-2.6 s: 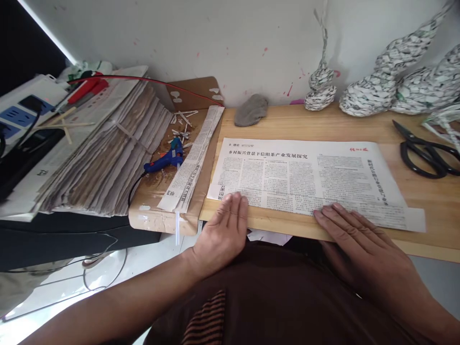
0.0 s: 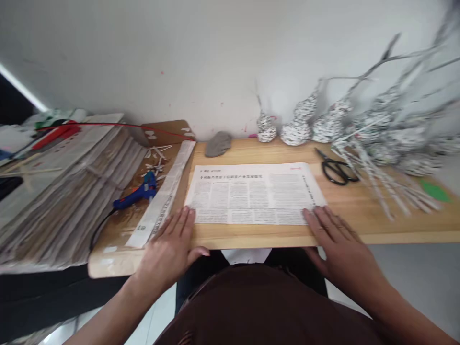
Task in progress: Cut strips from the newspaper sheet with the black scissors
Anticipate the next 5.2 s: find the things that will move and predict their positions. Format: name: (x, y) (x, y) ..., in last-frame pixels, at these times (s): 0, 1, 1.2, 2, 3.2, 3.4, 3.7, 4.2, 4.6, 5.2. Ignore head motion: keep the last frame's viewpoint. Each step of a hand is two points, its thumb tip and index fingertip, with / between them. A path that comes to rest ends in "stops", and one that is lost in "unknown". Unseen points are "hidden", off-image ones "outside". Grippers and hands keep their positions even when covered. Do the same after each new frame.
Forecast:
newspaper sheet: (253, 190) (255, 182) (255, 185) (257, 183) (258, 191) (261, 195) (258, 196) (253, 182) (244, 175) (244, 173)
narrow newspaper template strip: (252, 217) (241, 202) (244, 206) (244, 204) (237, 208) (240, 208) (239, 208) (234, 197) (229, 187) (228, 188)
left hand: (206, 246)/(195, 210) (192, 186)/(179, 162) (207, 198)/(215, 184) unknown
right hand: (309, 239)/(308, 212) (310, 248)/(303, 232) (308, 247)/(302, 232) (307, 248)/(301, 234) (314, 258)/(305, 252) (315, 259)/(306, 254) (317, 250)/(308, 247) (301, 254)/(293, 247) (283, 237)/(272, 229) (342, 175)/(341, 170)

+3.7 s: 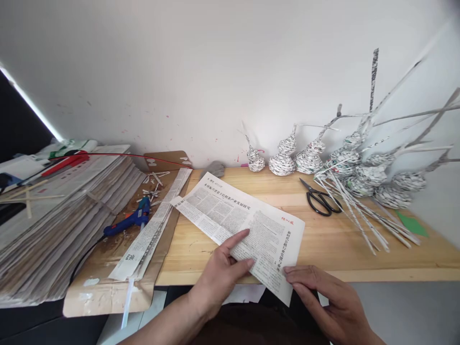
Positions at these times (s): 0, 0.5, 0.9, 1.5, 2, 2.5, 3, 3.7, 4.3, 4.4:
newspaper sheet: (243, 226) (239, 212) (232, 205) (231, 203) (228, 201) stops
narrow newspaper template strip: (225, 239) (220, 227) (217, 216) (216, 218) (213, 217) stops
black scissors: (318, 197) (318, 197) (318, 197) (316, 198) (323, 216) (312, 288) (295, 277) (292, 274) stops
left hand: (255, 259)/(246, 230) (208, 202)/(205, 186) (214, 210)/(213, 197) (252, 239)/(245, 223) (254, 243)/(244, 223) stops
right hand: (299, 287)/(289, 283) (285, 291)/(276, 283) (266, 271)/(256, 262) (321, 207)/(321, 202) (313, 230)/(320, 233) (302, 296)/(316, 308) (282, 281)/(300, 294) (277, 280)/(299, 287) (278, 286)/(300, 283) (278, 287)/(299, 284)

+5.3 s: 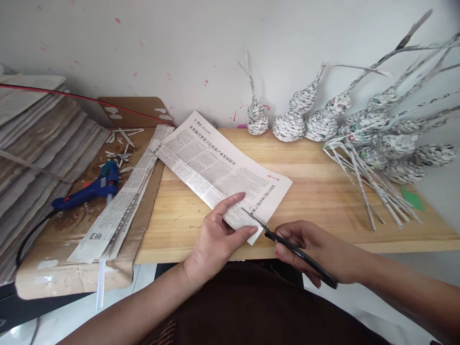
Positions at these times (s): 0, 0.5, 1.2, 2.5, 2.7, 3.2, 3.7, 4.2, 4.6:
newspaper sheet: (223, 171) (223, 170) (231, 176) (234, 177) (233, 177) (235, 177) (239, 177) stops
narrow newspaper template strip: (203, 190) (203, 189) (211, 194) (214, 194) (213, 194) (214, 195) (218, 196) (220, 199) (225, 202)
black scissors: (286, 243) (283, 243) (282, 238) (275, 233) (275, 232) (273, 232) (281, 235) (338, 248) (289, 237)
left hand: (258, 226)/(243, 195) (257, 226)/(243, 195) (242, 214)/(231, 189) (244, 214)/(234, 189) (244, 214)/(234, 189) (244, 214)/(234, 188) (232, 200)/(224, 182) (237, 206)/(227, 185) (238, 211)/(227, 187)
right hand: (267, 258)/(294, 257) (266, 258)/(290, 254) (261, 246)/(290, 257) (253, 243)/(268, 246) (254, 241)/(269, 247) (253, 238)/(264, 245) (262, 245)/(279, 247) (324, 249)/(340, 277) (269, 235)/(289, 268)

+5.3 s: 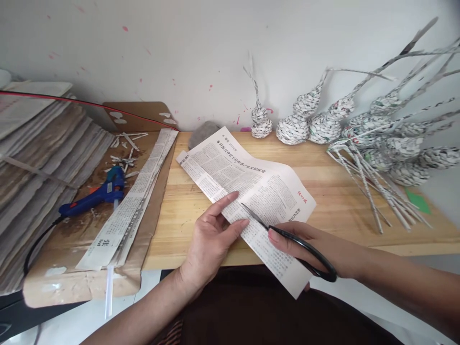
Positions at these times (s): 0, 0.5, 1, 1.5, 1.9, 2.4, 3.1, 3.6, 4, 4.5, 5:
newspaper sheet: (252, 184) (253, 185) (253, 185) (256, 187) (257, 187) (262, 191) (269, 192) (269, 192) (272, 193) (275, 196) (281, 196)
narrow newspaper template strip: (236, 213) (236, 212) (237, 213) (241, 217) (241, 217) (250, 220) (258, 228) (259, 228) (264, 234) (266, 237) (276, 239)
black scissors: (287, 239) (288, 239) (287, 242) (285, 237) (285, 239) (296, 244) (295, 240) (296, 243) (293, 241) (289, 238) (302, 237)
left hand: (249, 220)/(236, 194) (251, 219)/(238, 194) (252, 219)/(239, 195) (256, 223)/(240, 195) (257, 224)/(242, 196) (244, 210)/(232, 188) (251, 215)/(234, 188) (251, 216)/(235, 189) (256, 220)/(239, 193) (255, 219)/(239, 192) (251, 213)/(237, 187)
right hand: (262, 239)/(270, 258) (265, 240)/(277, 260) (266, 244)/(277, 261) (261, 240)/(269, 254) (264, 241)/(277, 257) (277, 254)/(294, 261) (275, 246)/(285, 256) (276, 250)/(287, 260) unknown

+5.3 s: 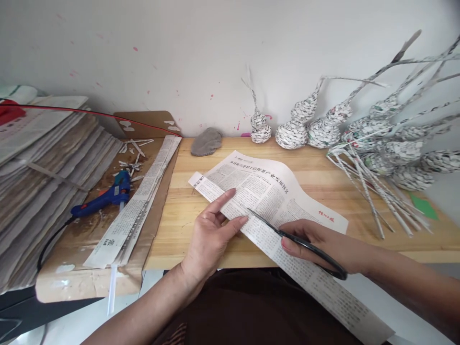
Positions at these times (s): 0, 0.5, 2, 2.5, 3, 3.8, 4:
newspaper sheet: (277, 199) (279, 203) (282, 206) (284, 205) (283, 206) (278, 210) (279, 210)
narrow newspaper template strip: (273, 245) (276, 249) (282, 256) (284, 259) (285, 256) (279, 257) (281, 258)
black scissors: (295, 240) hidden hidden (287, 236) stops
left hand: (247, 218)/(234, 191) (250, 219)/(235, 192) (257, 225)/(242, 196) (256, 222)/(241, 194) (248, 216)/(234, 189) stops

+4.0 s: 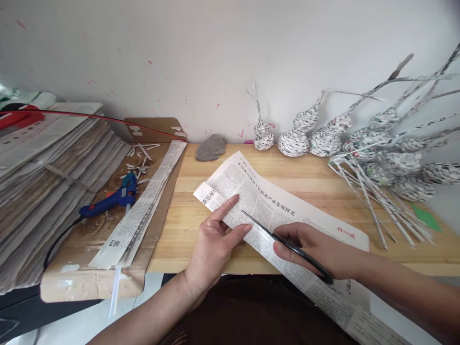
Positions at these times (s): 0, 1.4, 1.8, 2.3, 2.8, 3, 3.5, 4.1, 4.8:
newspaper sheet: (282, 217) (277, 217) (278, 213) (280, 214) (284, 214) (281, 213) (278, 210) (275, 207) (275, 205)
narrow newspaper template strip: (283, 265) (282, 264) (284, 266) (285, 267) (289, 268) (286, 266) (282, 265) (278, 261) (273, 259)
black scissors: (287, 244) (277, 240) (274, 237) (274, 238) (273, 236) (270, 235) (266, 235) (260, 229) (256, 224)
left hand: (251, 224)/(237, 196) (238, 219)/(226, 193) (242, 222)/(229, 193) (241, 220)/(229, 193) (232, 216)/(222, 193) (229, 215)/(219, 191) (229, 216)/(218, 191) (228, 215)/(218, 191) (228, 215)/(212, 186)
right hand: (266, 254)/(286, 258) (259, 248)/(277, 251) (254, 247)/(272, 249) (254, 246)/(276, 248) (253, 245)/(276, 246) (249, 242)/(269, 246) (246, 241)/(269, 243) (243, 239)/(261, 241) (238, 233)/(254, 236)

